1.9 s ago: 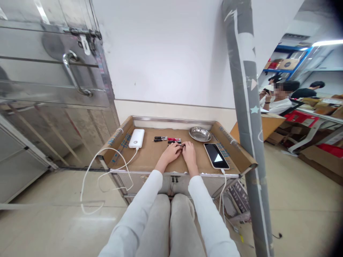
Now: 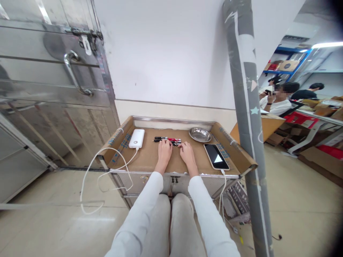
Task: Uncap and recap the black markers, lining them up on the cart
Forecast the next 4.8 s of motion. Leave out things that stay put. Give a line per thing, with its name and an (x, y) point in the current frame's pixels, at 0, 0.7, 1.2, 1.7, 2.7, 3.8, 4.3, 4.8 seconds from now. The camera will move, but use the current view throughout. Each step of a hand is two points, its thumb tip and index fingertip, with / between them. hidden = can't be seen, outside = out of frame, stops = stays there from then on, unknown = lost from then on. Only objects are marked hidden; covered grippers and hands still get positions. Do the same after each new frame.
black marker: (160, 141) (161, 142) (177, 144) (178, 144) (178, 146) (176, 143) stops
left hand: (170, 144)/(171, 145) (161, 145)/(161, 142) (178, 145)/(178, 143) (179, 146)/(180, 144) (179, 147)/(179, 147) (176, 144)/(176, 140) (171, 139)/(171, 137) (172, 141)/(173, 140)
right hand: (183, 148)/(178, 148) (183, 148)/(179, 147) (184, 146)/(182, 139) (183, 146)/(181, 141) (182, 148)/(179, 146) (182, 148)/(178, 145) (181, 147)/(177, 144) (184, 144)/(181, 143)

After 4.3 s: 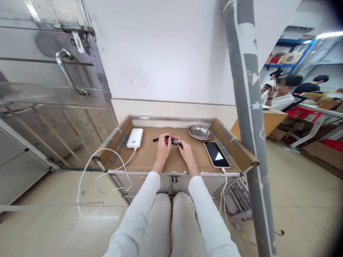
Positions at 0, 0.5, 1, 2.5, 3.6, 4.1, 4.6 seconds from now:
left hand: (169, 138)/(169, 136) (171, 140)/(171, 139) (174, 143)/(176, 144) (174, 145)/(175, 146) stops

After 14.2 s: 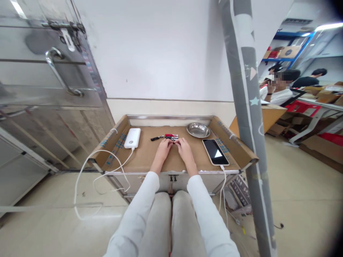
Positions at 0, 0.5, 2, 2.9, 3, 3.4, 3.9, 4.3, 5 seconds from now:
left hand: (171, 144)/(174, 144) (171, 144)/(174, 143) (173, 144)/(173, 142) (173, 146)/(173, 144) (174, 146)/(173, 145) (174, 145)/(174, 144) (170, 143)/(171, 141) (171, 143)/(173, 141) (157, 143)/(158, 141)
right hand: (178, 144)/(174, 143) (178, 144)/(174, 144) (178, 143)/(175, 142) (179, 144)/(177, 144) (179, 144)/(177, 144) (180, 143)/(177, 143) (183, 142)/(181, 142) (179, 143)/(177, 135) (180, 145)/(176, 143)

